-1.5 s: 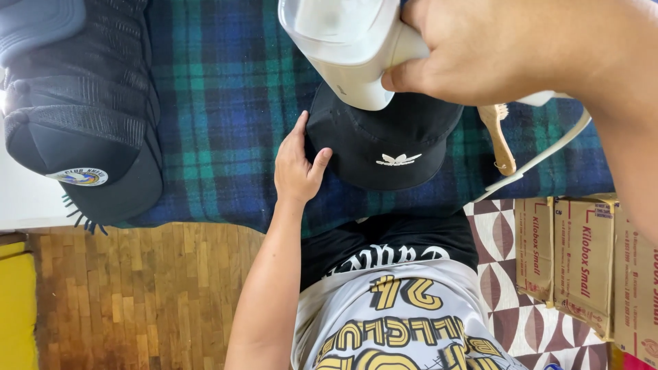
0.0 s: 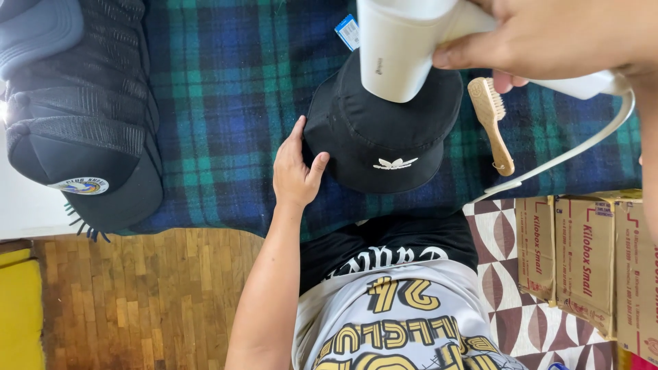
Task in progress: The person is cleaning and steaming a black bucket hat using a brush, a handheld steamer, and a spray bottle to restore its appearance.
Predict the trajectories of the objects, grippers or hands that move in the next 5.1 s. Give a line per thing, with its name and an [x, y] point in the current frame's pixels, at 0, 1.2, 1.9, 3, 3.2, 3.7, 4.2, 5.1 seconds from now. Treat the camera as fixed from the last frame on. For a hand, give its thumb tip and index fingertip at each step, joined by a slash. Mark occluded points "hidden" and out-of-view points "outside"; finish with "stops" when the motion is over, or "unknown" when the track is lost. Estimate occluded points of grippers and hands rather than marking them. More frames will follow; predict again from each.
white handheld steamer: [422, 36] [525, 47] [524, 51] [335, 57] [306, 51] [337, 34] [410, 95] [489, 161]
right hand: [436, 59]/[428, 26] [526, 71]/[544, 105] [522, 86]/[548, 117] [370, 92]/[397, 67] [362, 77]/[406, 66] [363, 67]/[409, 67] unknown

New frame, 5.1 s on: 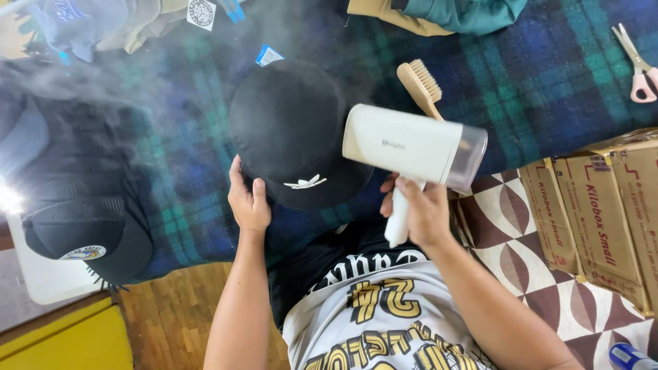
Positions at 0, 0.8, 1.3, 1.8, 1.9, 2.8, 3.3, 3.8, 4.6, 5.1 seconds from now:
white handheld steamer: [413, 152] [407, 176] [415, 162] [423, 180] [418, 192] [256, 221] [233, 214] [235, 227] [318, 216] [410, 171]
left hand: [258, 179]/[238, 153] [258, 180]/[239, 154] [256, 181]/[238, 154] [244, 172]/[255, 172] [244, 172]/[256, 175] [248, 169]/[260, 173] [257, 179]/[255, 178] [248, 170]/[258, 175] [243, 171]/[256, 178] [258, 179]/[224, 158]
right hand: [398, 175]/[388, 177] [385, 189]/[370, 197] [396, 184]/[388, 191] [404, 200]/[396, 218] [399, 215]/[396, 234] [283, 256]/[278, 236] [250, 254]/[263, 225] [251, 266]/[264, 239] [341, 263]/[337, 235] [393, 201]/[382, 210]

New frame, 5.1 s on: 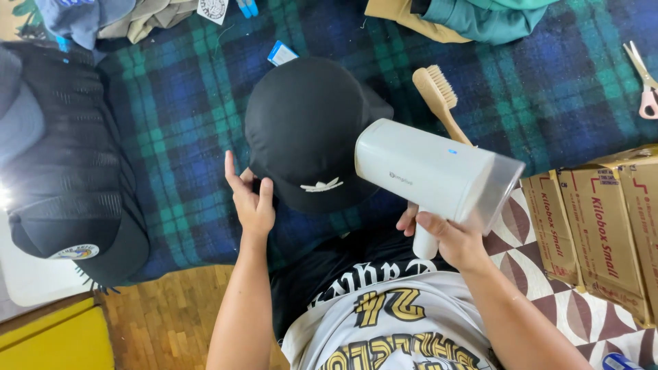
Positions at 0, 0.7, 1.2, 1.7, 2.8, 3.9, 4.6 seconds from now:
white handheld steamer: [434, 177] [429, 73] [433, 78] [386, 26] [414, 3] [453, 120] [461, 131]
left hand: [267, 178]/[232, 156] [273, 179]/[249, 147] [267, 182]/[264, 160] [261, 177]/[257, 155] [250, 168]/[256, 190] [260, 162]/[265, 169] [386, 79]/[383, 83]
right hand: [416, 207]/[401, 216] [439, 105]/[421, 109] [445, 104]/[427, 111] [409, 40]/[402, 62] outside/[429, 29] [438, 149]/[433, 161] [449, 150]/[441, 171]

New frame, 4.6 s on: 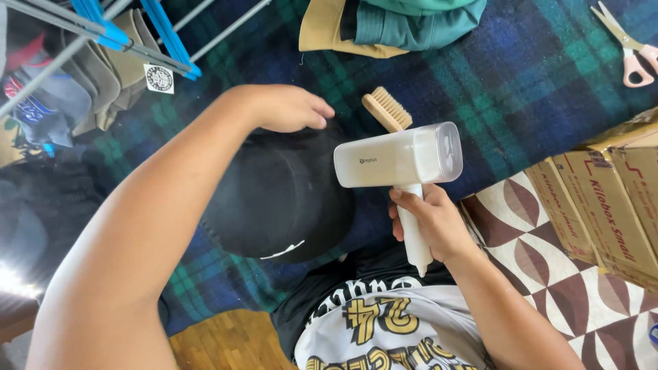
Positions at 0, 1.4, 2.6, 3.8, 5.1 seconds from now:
white handheld steamer: [399, 164] [382, 128] [365, 107] [392, 152] [294, 290]
left hand: [320, 120]/[324, 118] [306, 109]/[333, 109] [292, 87]/[307, 96] [227, 229]/[230, 220] [232, 214]/[235, 202]
right hand: [389, 188]/[389, 206] [385, 155]/[395, 183] [375, 134]/[374, 148] [403, 177]/[395, 185] [320, 323]/[327, 300]

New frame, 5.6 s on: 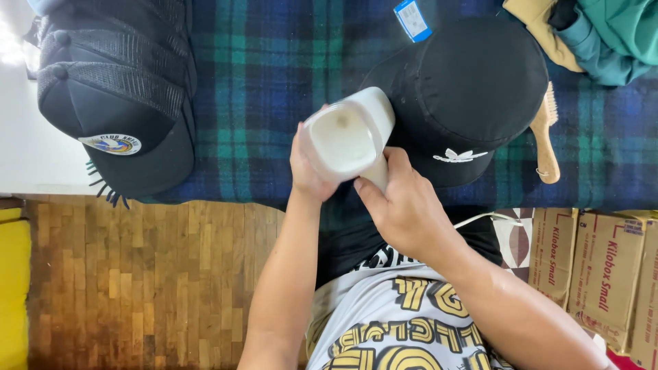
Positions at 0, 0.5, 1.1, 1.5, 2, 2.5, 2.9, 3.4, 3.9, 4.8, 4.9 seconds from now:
white handheld steamer: [352, 136] [330, 100] [329, 95] [327, 99] [326, 85] [325, 87] [329, 87] [331, 69] [326, 121] [414, 241] [421, 226]
left hand: [301, 125]/[327, 107] [296, 141]/[331, 125] [294, 132]/[330, 152] [293, 128]/[334, 138] [291, 129]/[326, 146] [286, 134]/[321, 144] [285, 138]/[323, 139] [275, 144]/[319, 135] [239, 158]/[289, 118] [349, 130]/[351, 121] [335, 133]/[337, 126]
right hand: [360, 178]/[376, 160] [321, 157]/[345, 135] [320, 159]/[335, 132] [314, 159]/[329, 135] [305, 151]/[330, 123] [307, 148]/[332, 119] [309, 143]/[336, 117] [304, 125]/[333, 101] [327, 176]/[338, 149] [449, 272]/[443, 246] [450, 264]/[448, 238]

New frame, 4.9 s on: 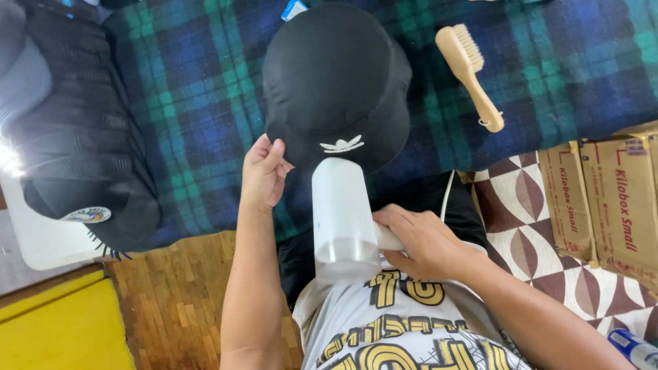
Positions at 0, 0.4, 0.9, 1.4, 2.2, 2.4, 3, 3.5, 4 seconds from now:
white handheld steamer: [347, 219] [416, 186] [465, 78] [456, 23] outside outside [453, 10] [477, 97] [466, 134]
left hand: [276, 148]/[278, 141] [276, 142]/[278, 133] [275, 163]/[268, 149] [263, 128]/[265, 108] [270, 138]/[261, 120] [270, 138]/[262, 120] [269, 131]/[262, 113] [264, 139]/[260, 118] [271, 137]/[256, 109]
right hand: [385, 248]/[376, 223] [427, 231]/[432, 202] [471, 132]/[447, 114] [496, 51]/[460, 61] outside/[405, 18] outside/[386, 8] [497, 18]/[463, 47] [476, 150]/[449, 130] [424, 183]/[422, 192]

